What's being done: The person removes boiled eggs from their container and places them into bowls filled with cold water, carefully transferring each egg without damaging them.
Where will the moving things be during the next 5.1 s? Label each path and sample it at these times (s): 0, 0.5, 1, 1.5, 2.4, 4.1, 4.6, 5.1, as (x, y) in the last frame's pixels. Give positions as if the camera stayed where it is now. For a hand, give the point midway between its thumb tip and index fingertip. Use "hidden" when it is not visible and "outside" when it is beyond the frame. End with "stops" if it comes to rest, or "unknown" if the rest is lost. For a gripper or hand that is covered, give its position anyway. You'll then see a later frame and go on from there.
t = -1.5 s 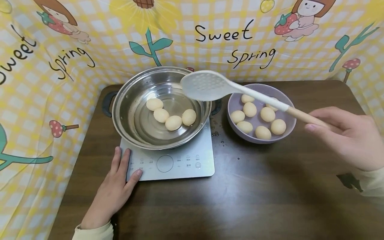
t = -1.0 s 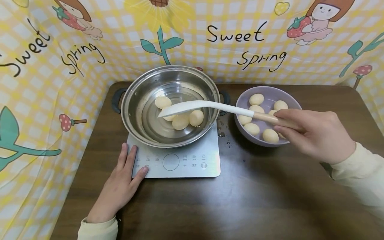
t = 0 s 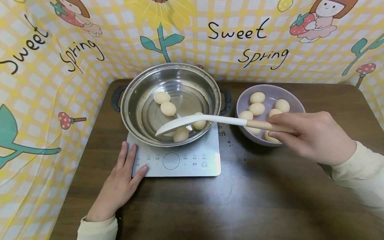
white slotted spoon with wooden handle: (216, 119) (219, 120) (219, 121) (213, 122) (217, 117) hidden hidden (258, 90)
beige boiled egg: (181, 135) (180, 136) (177, 136) (168, 134) (168, 116) (264, 122) stops
right hand: (262, 131) (269, 132) (263, 129) (253, 125) (269, 125) unknown

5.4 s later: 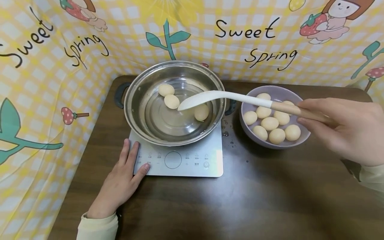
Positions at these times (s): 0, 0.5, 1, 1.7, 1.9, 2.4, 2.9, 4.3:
white slotted spoon with wooden handle: (238, 97) (239, 103) (234, 109) (226, 117) (223, 117) (219, 120) (216, 118) (248, 116)
beige boiled egg: (202, 112) (204, 117) (194, 125) (180, 135) (177, 134) (174, 134) (167, 128) (214, 108)

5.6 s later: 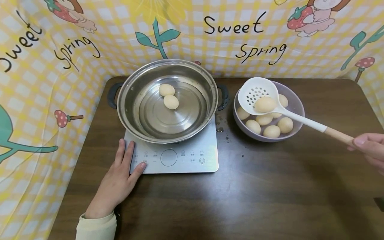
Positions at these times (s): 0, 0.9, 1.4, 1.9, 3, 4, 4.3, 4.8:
white slotted spoon with wooden handle: (294, 117) (307, 108) (314, 103) (307, 117) hidden (210, 89) (209, 93) (209, 105)
beige boiled egg: (171, 102) (171, 102) (171, 102) (171, 102) (171, 102) (171, 102) (174, 109) (178, 120)

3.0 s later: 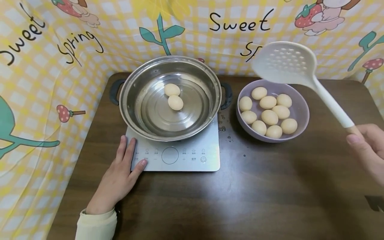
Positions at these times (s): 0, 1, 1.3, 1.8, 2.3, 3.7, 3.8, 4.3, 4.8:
white slotted spoon with wooden handle: hidden (214, 87) (212, 92) (212, 104) (219, 108) (218, 111) (218, 111) (214, 110) (225, 106)
beige boiled egg: (175, 103) (175, 103) (176, 106) (180, 118) (182, 124) (177, 130) (175, 130) (164, 122) (173, 108)

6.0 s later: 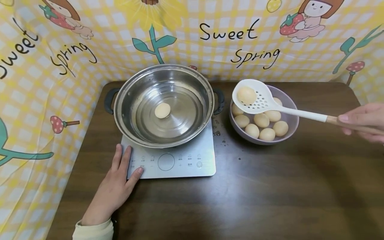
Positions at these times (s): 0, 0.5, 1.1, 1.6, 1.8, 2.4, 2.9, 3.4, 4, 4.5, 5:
white slotted spoon with wooden handle: (290, 111) (299, 106) (309, 99) (304, 95) (298, 95) (227, 95) (201, 103) (208, 103) (211, 116) (215, 120) (211, 119)
beige boiled egg: (247, 95) (248, 103) (250, 111) stops
beige boiled egg: (163, 111) (163, 111) (163, 111) (163, 111) (163, 111) (163, 111) (163, 111) (164, 123) (174, 136) (172, 138) (166, 137)

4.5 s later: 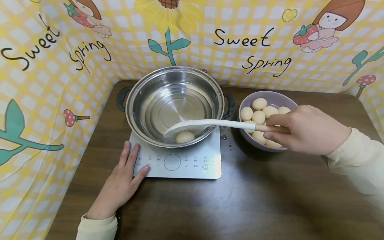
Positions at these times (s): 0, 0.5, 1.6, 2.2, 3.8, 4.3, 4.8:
white slotted spoon with wooden handle: (226, 123) (222, 122) (217, 114) (269, 110) hidden hidden (320, 122)
beige boiled egg: (185, 137) (179, 136) (168, 117) (219, 100) (274, 118) stops
right hand: (259, 135) (257, 132) (251, 123) (307, 122) unknown

